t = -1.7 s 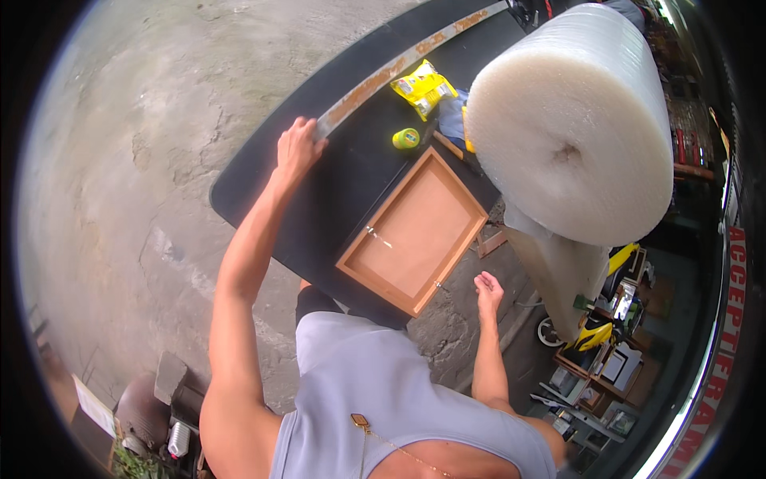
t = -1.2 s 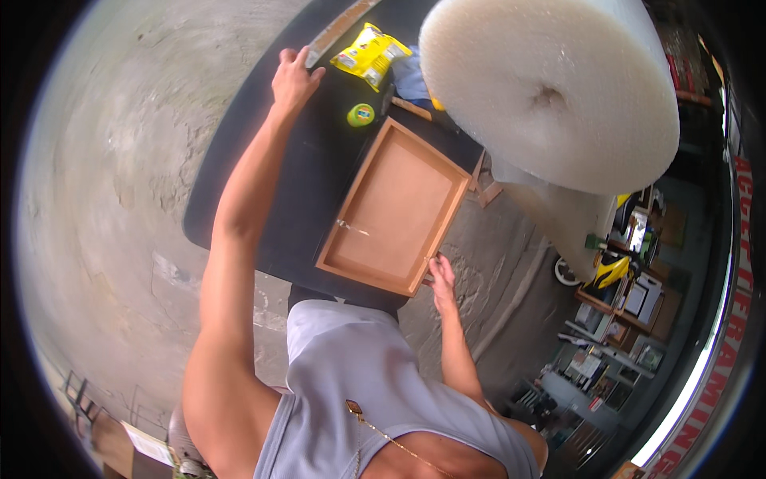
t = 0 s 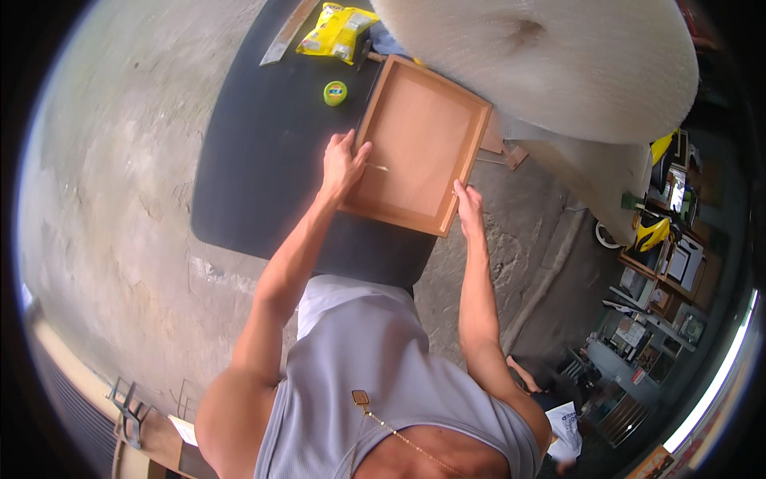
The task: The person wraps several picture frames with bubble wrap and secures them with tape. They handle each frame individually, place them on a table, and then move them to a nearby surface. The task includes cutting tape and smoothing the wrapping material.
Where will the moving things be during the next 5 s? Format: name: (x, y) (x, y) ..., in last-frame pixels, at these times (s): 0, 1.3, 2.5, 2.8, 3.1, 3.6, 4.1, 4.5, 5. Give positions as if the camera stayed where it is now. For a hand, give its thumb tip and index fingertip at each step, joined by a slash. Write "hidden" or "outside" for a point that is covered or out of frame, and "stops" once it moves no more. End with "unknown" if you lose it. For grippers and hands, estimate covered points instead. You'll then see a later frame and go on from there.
yellow-green tape roll: (335, 92) (345, 41) hidden hidden hidden hidden hidden hidden hidden
left hand: (368, 146)/(351, 133) (351, 60)/(334, 33) (518, 216)/(513, 212) (578, 288)/(575, 284) (595, 290)/(594, 288) (604, 283)/(603, 283) (630, 308)/(628, 307) (622, 309)/(622, 309) (637, 320)/(636, 319)
right hand: (457, 182)/(452, 189) (451, 181)/(447, 185) (539, 319)/(537, 315) (509, 356)/(505, 356) (529, 329)/(522, 331) (603, 341)/(601, 340) (592, 336)/(591, 336) (621, 345)/(620, 344) (610, 341)/(609, 340)

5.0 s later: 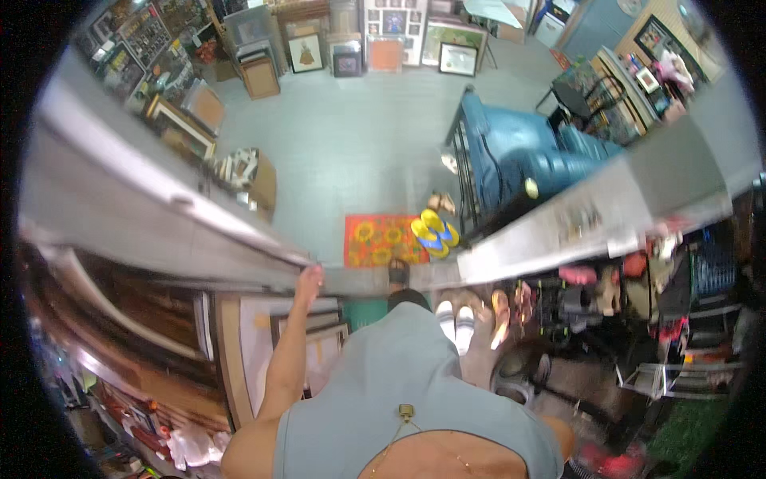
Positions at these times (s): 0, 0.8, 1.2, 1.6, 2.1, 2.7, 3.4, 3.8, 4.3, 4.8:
black frame with woven dress figure on white: (305, 53) (305, 53) (305, 53) (308, 49) (307, 58) (322, 36) (400, 82) (446, 158) (452, 287) (459, 403)
small black frame with purple picture: (347, 63) (347, 63) (347, 63) (346, 61) (348, 73) (361, 68) (305, 114) (308, 171) (345, 370) outside
left hand: (323, 271)/(323, 270) (288, 111)/(289, 115) (294, 65)/(289, 69) (296, 46)/(297, 39) (293, 51)/(295, 49) (314, 29)/(315, 28) (395, 67)/(402, 69) (428, 129)/(439, 136) (444, 270)/(451, 270) (455, 409)/(469, 405)
right hand: (455, 374)/(454, 378) (394, 142)/(396, 147) (369, 67)/(368, 72) (346, 58)/(349, 56) (346, 67)/(348, 69) (357, 62)/(359, 62) (308, 112)/(306, 114) (311, 171)/(305, 173) (344, 375)/(339, 385) outside

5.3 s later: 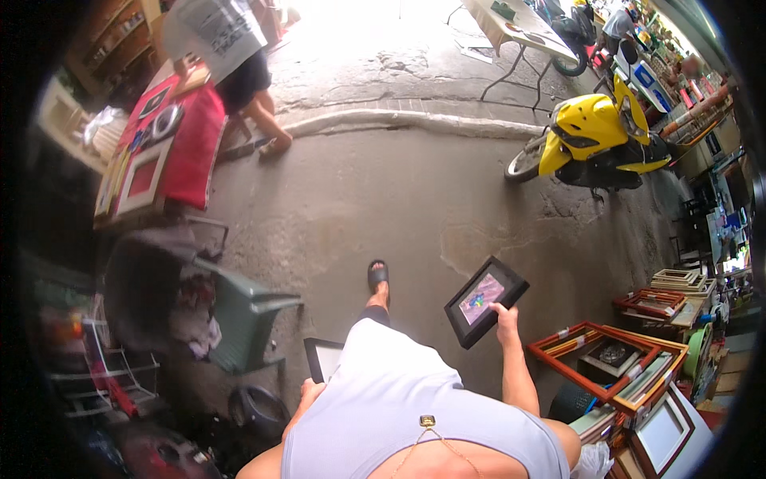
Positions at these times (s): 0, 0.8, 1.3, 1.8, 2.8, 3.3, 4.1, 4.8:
black frame with woven dress figure on white: (324, 359) (323, 117) (325, 60) (324, 12) outside outside stops
small black frame with purple picture: (485, 301) (454, 98) (429, 56) (408, 5) outside outside outside outside
left hand: (323, 386)/(313, 383) (322, 115)/(311, 120) (324, 55)/(316, 61) (323, 6)/(318, 8) outside outside outside outside
right hand: (491, 305)/(496, 298) (460, 93)/(463, 98) (428, 50)/(434, 59) (411, 2)/(414, 5) outside outside outside outside

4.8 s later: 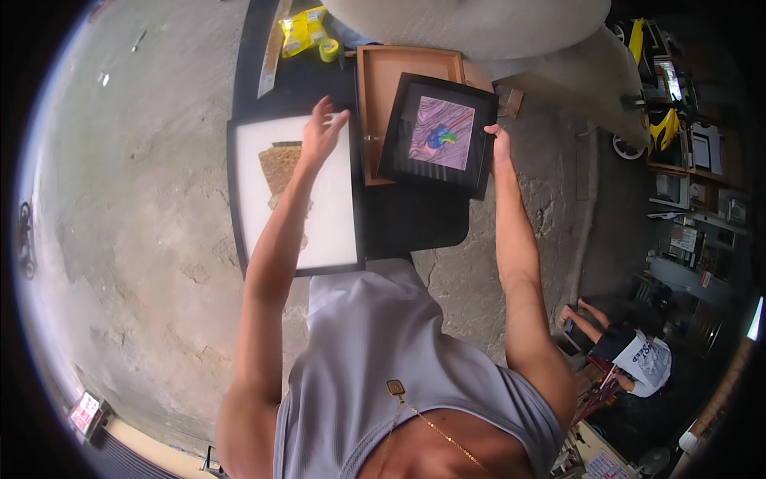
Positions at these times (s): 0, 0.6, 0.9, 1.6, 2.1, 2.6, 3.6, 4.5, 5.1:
deep picture frame with brown wooden backing: (395, 84) (388, 99) (382, 102) stops
small black frame with purple picture: (439, 134) (431, 134) (433, 137) (435, 138) (436, 136) (442, 134) (414, 121) stops
left hand: (342, 115)/(321, 100) (360, 92)/(349, 79) (353, 96)/(335, 82) (232, 168)/(227, 175) (233, 163)/(226, 168) (255, 169)/(236, 166) (392, 178)/(364, 144) (380, 307)/(367, 302) (395, 279)/(388, 278)
right hand: (486, 126)/(474, 126) (478, 134)/(465, 130) (481, 136)/(465, 129) (483, 137)/(469, 131) (483, 134)/(469, 128) (491, 139)/(477, 128) (455, 100)/(450, 102) (477, 299)/(477, 302) (508, 285)/(504, 283)

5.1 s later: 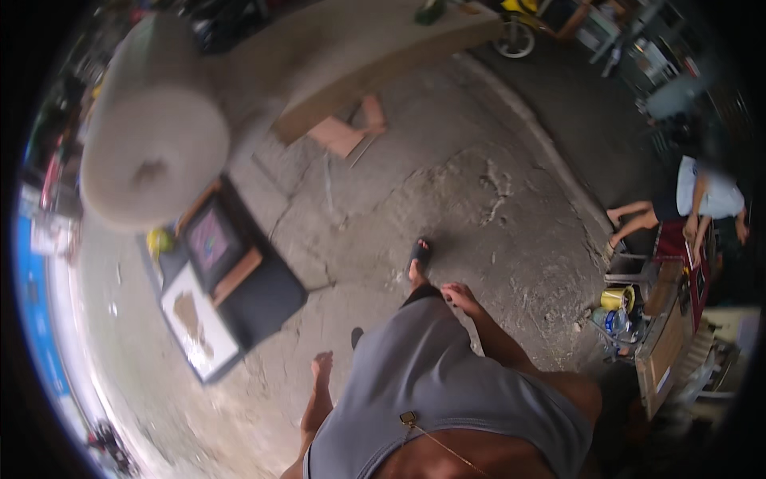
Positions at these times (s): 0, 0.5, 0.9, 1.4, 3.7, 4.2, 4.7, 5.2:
left hand: (332, 352)/(331, 354) (415, 199)/(414, 202) (466, 133)/(464, 136) (528, 89)/(527, 92) (631, 58)/(631, 58) (639, 47)/(638, 48) (653, 59)/(651, 59) (660, 77)/(658, 77)
right hand: (445, 290)/(443, 291) (537, 236)/(534, 237) (543, 227)/(539, 230) (566, 161)/(565, 163) (658, 74)/(658, 75) (658, 72)/(657, 73) (670, 77)/(669, 77) (668, 82)/(667, 83)

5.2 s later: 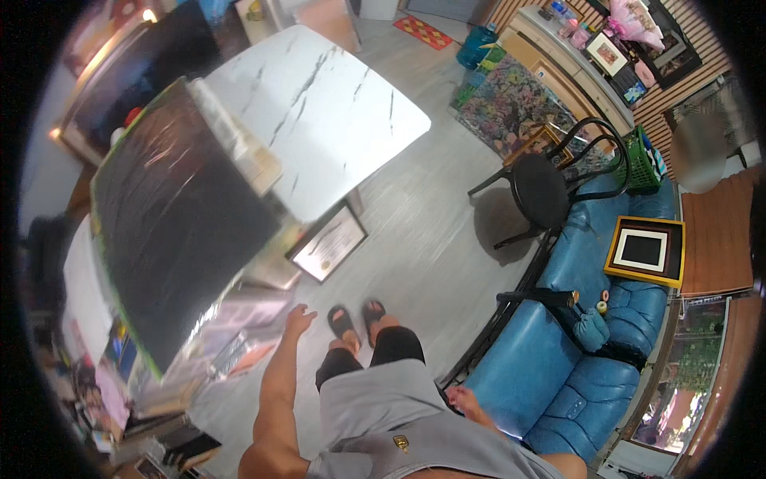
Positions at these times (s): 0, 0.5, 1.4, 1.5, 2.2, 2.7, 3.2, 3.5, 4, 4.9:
black framed certificate: (328, 243) (333, 258) (346, 291) (352, 334) (383, 463) outside outside outside outside outside
left hand: (316, 313)/(305, 306) (324, 245)/(316, 238) (345, 309)/(346, 300) (357, 347)/(358, 334) (382, 457)/(381, 455) outside outside outside/(517, 475) outside outside
right hand: (450, 391)/(447, 391) (436, 355)/(432, 357) (442, 308)/(439, 308) (430, 284)/(427, 279) (373, 468)/(373, 452) outside outside outside outside outside

